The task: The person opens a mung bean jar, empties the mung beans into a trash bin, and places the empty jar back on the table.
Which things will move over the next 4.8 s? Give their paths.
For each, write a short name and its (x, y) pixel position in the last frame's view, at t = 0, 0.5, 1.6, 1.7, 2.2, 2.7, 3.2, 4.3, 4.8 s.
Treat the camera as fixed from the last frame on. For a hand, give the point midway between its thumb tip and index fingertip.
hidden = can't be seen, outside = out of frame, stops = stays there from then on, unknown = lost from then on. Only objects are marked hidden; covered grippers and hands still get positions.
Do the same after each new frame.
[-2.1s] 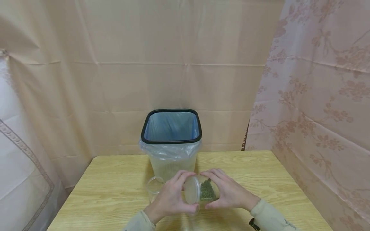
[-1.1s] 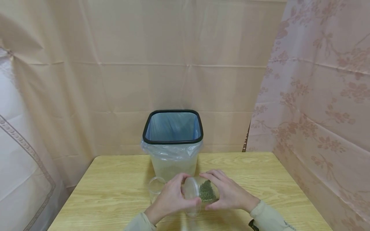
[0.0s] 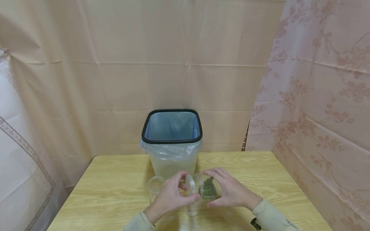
clear plastic mung bean jar: (208, 187) (209, 185) (210, 182) (211, 181) (214, 177) (218, 174) (219, 171) stops
large clear round jar lid: (191, 188) (192, 186) (193, 184) (193, 183) (196, 182) (204, 183) (206, 185) (208, 191) (210, 195)
left hand: (195, 185) (196, 183) (196, 182) (197, 181) (200, 180) (206, 182) (206, 183) (208, 191) (208, 195)
right hand: (205, 188) (207, 185) (210, 182) (211, 181) (215, 178) (220, 174) (220, 172) stops

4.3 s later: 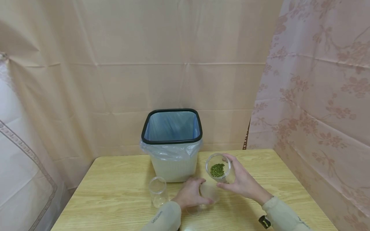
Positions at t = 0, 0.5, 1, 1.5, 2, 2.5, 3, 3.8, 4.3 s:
clear plastic mung bean jar: (219, 169) (220, 169) (219, 169) (217, 168) (217, 167) (217, 166) (218, 162) (219, 150) (218, 141)
large clear round jar lid: (209, 191) (211, 195) (212, 195) stops
left hand: (210, 191) (209, 195) (210, 197) (209, 202) (209, 201) (209, 200) (214, 196) (215, 184) (209, 175)
right hand: (220, 170) (221, 170) (221, 170) (220, 169) (219, 168) (219, 167) (220, 164) (220, 151) (220, 143)

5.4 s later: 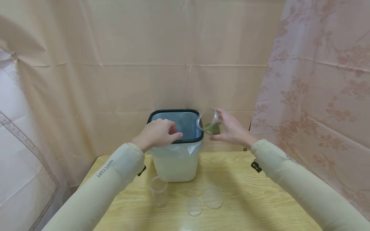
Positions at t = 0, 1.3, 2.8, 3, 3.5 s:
clear plastic mung bean jar: (210, 123) (202, 117) (198, 118) stops
left hand: (179, 136) (145, 131) (147, 134) stops
right hand: (213, 124) (203, 117) (198, 116) stops

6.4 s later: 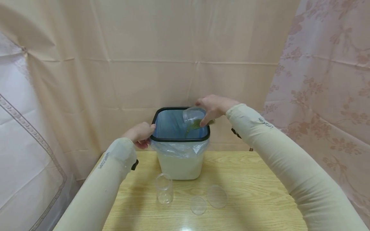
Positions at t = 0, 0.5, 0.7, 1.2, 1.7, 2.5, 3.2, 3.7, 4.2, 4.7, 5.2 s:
clear plastic mung bean jar: (197, 117) (197, 117) (196, 117) (194, 118) (193, 119) (192, 122) stops
right hand: (198, 115) (198, 115) (198, 116) (197, 116) (195, 117) (193, 118) (190, 120) (190, 121) (191, 122) (187, 116) (188, 118)

